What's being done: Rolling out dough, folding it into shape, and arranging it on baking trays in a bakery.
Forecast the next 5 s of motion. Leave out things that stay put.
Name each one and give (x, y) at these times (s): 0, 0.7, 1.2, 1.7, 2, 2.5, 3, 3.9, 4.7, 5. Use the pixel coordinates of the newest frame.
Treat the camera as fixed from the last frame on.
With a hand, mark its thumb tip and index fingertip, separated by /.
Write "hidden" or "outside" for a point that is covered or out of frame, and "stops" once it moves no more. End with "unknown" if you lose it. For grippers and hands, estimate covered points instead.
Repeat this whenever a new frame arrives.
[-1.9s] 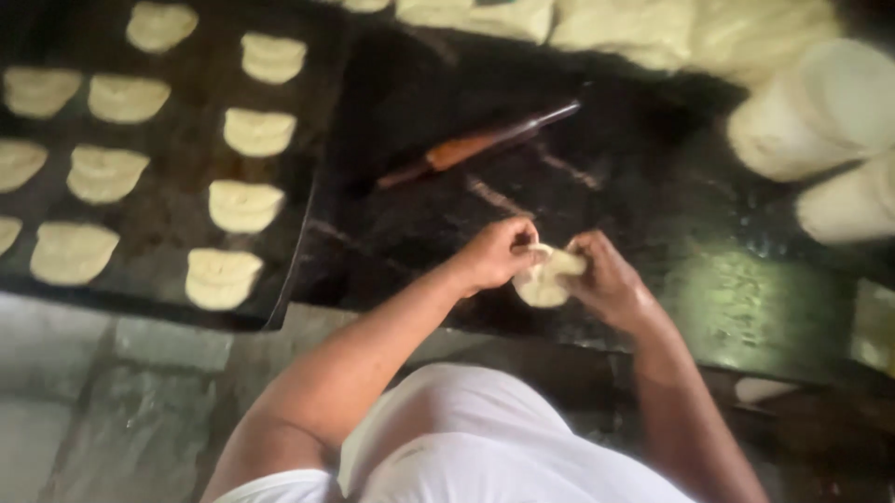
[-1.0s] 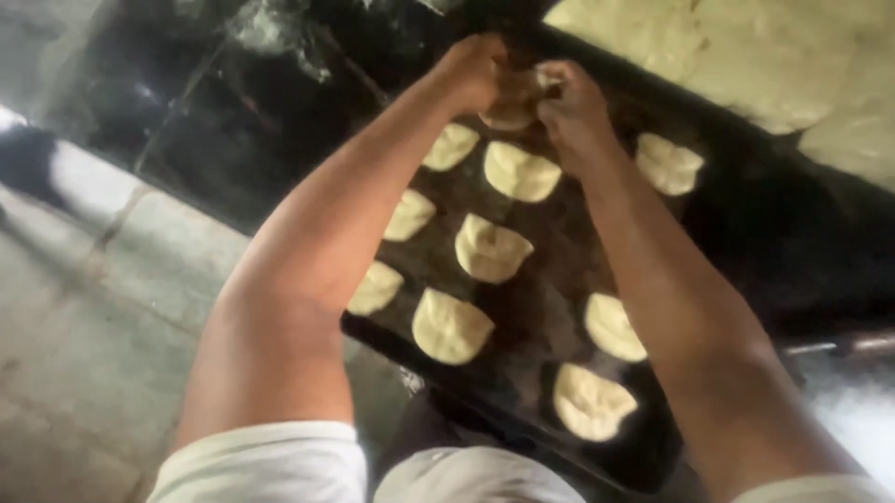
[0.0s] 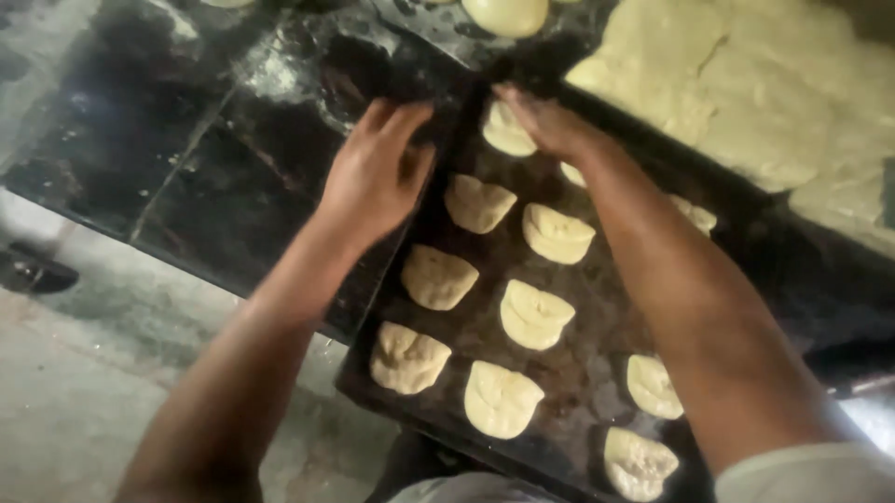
black baking tray: (559, 286) (559, 286) (559, 286) (559, 286) (559, 286) (559, 286) (559, 286) (751, 396) (776, 407) (776, 407)
thin wooden rolling pin: (864, 386) (864, 386) (864, 386) outside outside hidden hidden hidden hidden hidden
left hand: (426, 153)/(424, 105) (451, 334)/(449, 295) (637, 419)/(649, 385) outside/(799, 471) (728, 470)/(732, 434) outside/(670, 502) outside outside outside outside
right hand: (508, 106)/(501, 87) (771, 330)/(775, 309) (851, 443)/(855, 400) outside outside outside (771, 404)/(782, 358) outside outside outside

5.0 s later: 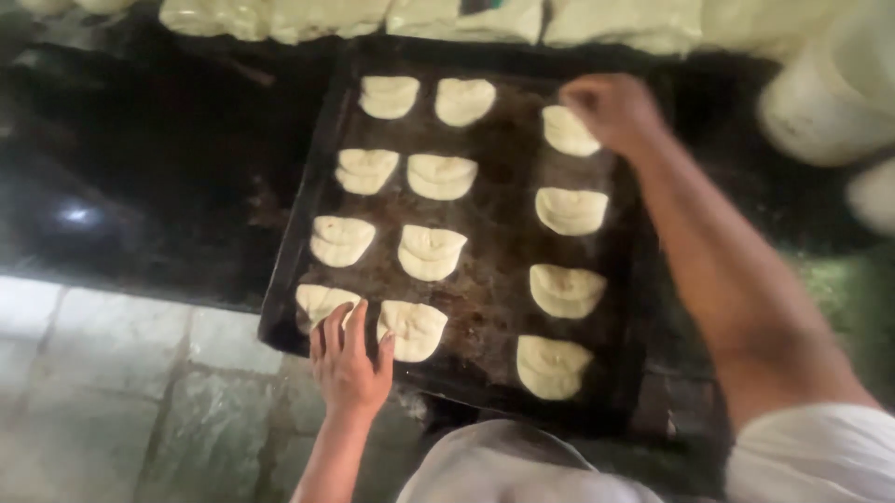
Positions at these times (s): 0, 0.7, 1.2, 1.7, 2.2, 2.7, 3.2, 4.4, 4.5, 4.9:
folded dough piece: (464, 101) (457, 89) (481, 126) (495, 103) (485, 102) (481, 109) stops
folded dough piece: (441, 176) (441, 176) (441, 176) (441, 176) (441, 176) (458, 176) (467, 170) stops
folded dough piece: (431, 253) (431, 253) (431, 253) (431, 253) (431, 253) (431, 253) (431, 253) (445, 252) (441, 254) (460, 250)
left hand: (389, 333)/(361, 300) (392, 249)/(373, 226) (460, 107)/(461, 104) (476, 94)/(472, 87) (449, 107)/(470, 86) (430, 162)/(427, 148) (452, 158)/(450, 140) (418, 238)/(415, 217) (409, 247)/(410, 227) (435, 239)/(430, 222)
right hand: (563, 101)/(565, 95) (455, 73)/(471, 39) (480, 112)/(482, 92) (502, 100)/(501, 81) (500, 124)/(493, 100) (473, 169)/(486, 136) (469, 159)/(483, 142) (440, 248)/(461, 229) (441, 254)/(453, 225) (454, 252)/(464, 224)

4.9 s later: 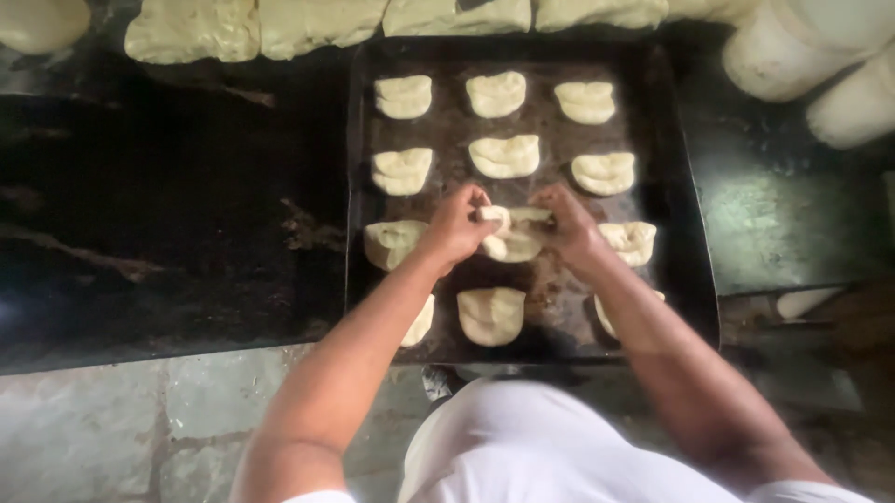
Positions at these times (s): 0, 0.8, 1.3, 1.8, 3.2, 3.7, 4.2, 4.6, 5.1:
folded dough piece: (418, 320) (418, 320) (418, 320) (418, 320) (381, 329) (403, 331) (416, 321) (410, 319) (403, 324)
folded dough piece: (489, 316) (489, 316) (502, 325) (525, 317) (484, 334) stops
left hand: (503, 222)/(492, 208) (483, 248)/(488, 224) (482, 324)/(481, 287) (515, 310)/(505, 289) (351, 323)/(344, 311) (404, 321)/(388, 293) (402, 313)/(402, 297) (391, 316)/(395, 286) (425, 378)/(412, 353)
right hand: (522, 231)/(528, 202) (523, 256)/(524, 233) (507, 323)/(512, 297) (543, 319)/(549, 300) (408, 321)/(416, 285) (428, 307)/(425, 277) (448, 319)/(443, 297) (447, 317)/(426, 287) (484, 353)/(459, 349)

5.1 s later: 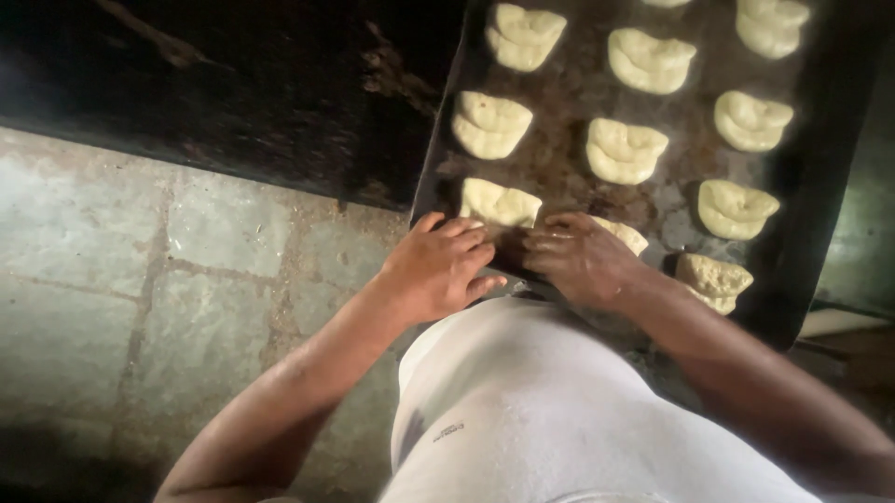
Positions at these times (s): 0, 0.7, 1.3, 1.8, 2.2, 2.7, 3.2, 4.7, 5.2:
folded dough piece: (524, 36) (524, 36) (524, 36) (524, 36) (524, 36) (534, 40) (551, 39) (547, 36) (539, 44)
folded dough piece: (491, 124) (491, 127) (531, 136) (522, 138) (522, 130) stops
left hand: (497, 281)/(485, 250) (472, 137)/(471, 96) (524, 117)/(515, 103) (504, 137)/(517, 107) (489, 177)/(508, 138) (508, 48)/(530, 16) (548, 26)/(535, 5) (507, 59)/(527, 53) (508, 68)/(522, 45)
right hand: (553, 275)/(528, 262) (497, 132)/(507, 109) (548, 143)/(552, 114) (542, 163)/(536, 133) (556, 192)/(528, 156) (564, 36)/(565, 22) (573, 34)/(589, 12) (572, 76)/(563, 56) (551, 75)/(542, 24)

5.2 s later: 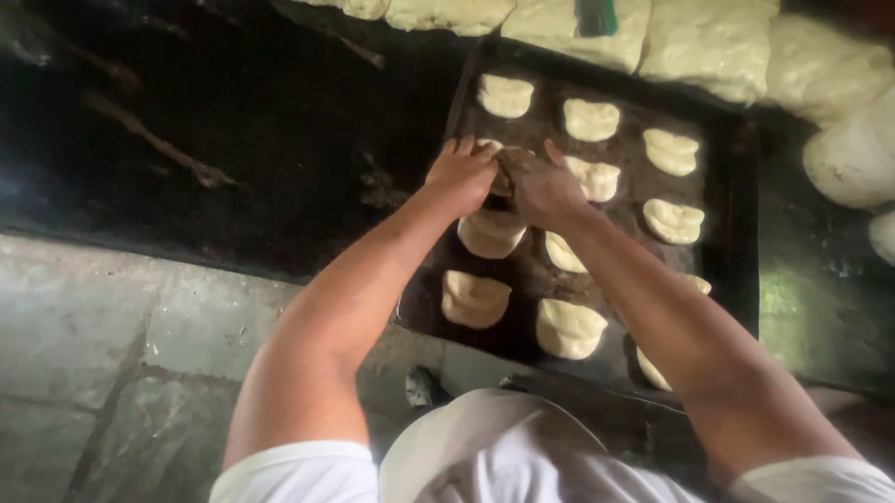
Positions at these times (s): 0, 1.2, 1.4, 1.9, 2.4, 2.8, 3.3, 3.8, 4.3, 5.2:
black baking tray: (585, 214) (585, 214) (585, 214) (585, 214) (585, 214) (585, 214) (585, 214) (584, 231) (595, 229) (591, 243)
folded dough piece: (505, 95) (505, 95) (505, 95) (501, 96) (529, 83) (520, 103) (503, 111) stops
folded dough piece: (590, 119) (590, 119) (590, 119) (590, 119) (590, 119) (590, 119) (590, 119) (590, 119) (590, 119) (577, 133)
left hand: (478, 184)/(488, 168) (464, 234)/(467, 227) (486, 163)/(486, 161) (472, 114)/(476, 94) (518, 62)/(513, 56) (514, 86)/(495, 64) (453, 137)/(445, 107) (420, 251)/(415, 239) (492, 273)/(470, 245) (503, 286)/(488, 283)
right hand: (512, 189)/(501, 154) (525, 240)/(516, 230) (540, 145)/(535, 133) (501, 91)/(522, 74) (552, 71)/(555, 63) (537, 100)/(543, 67) (585, 39)/(594, 48) (747, 287)/(749, 286) (636, 116)/(638, 116) (586, 112)/(602, 94)

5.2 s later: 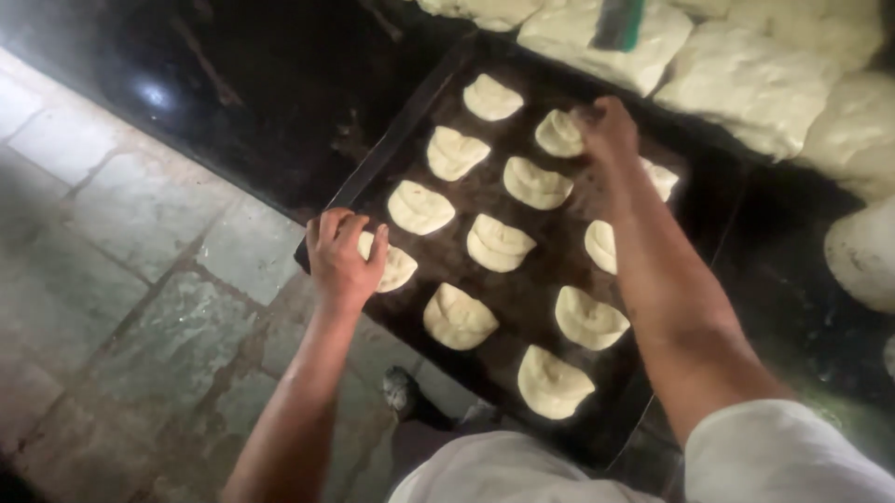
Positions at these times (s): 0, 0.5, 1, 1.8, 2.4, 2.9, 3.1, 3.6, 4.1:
small white plastic tub: outside outside outside outside (745, 314) (467, 264) (411, 247) (405, 142) (341, 157)
small pale glazing swab: hidden hidden hidden hidden hidden hidden hidden (442, 126) (463, 94)
left hand: (381, 228)/(365, 219) (380, 231)/(364, 226) (379, 231)/(371, 227) (379, 224)/(379, 222) (475, 267)/(473, 243) (420, 303)/(437, 239) (372, 268)/(394, 226) (377, 196)/(375, 137) (310, 200)/(280, 140)
right hand: (572, 114)/(598, 102) (564, 123)/(567, 97) (593, 196)/(584, 179) outside unknown

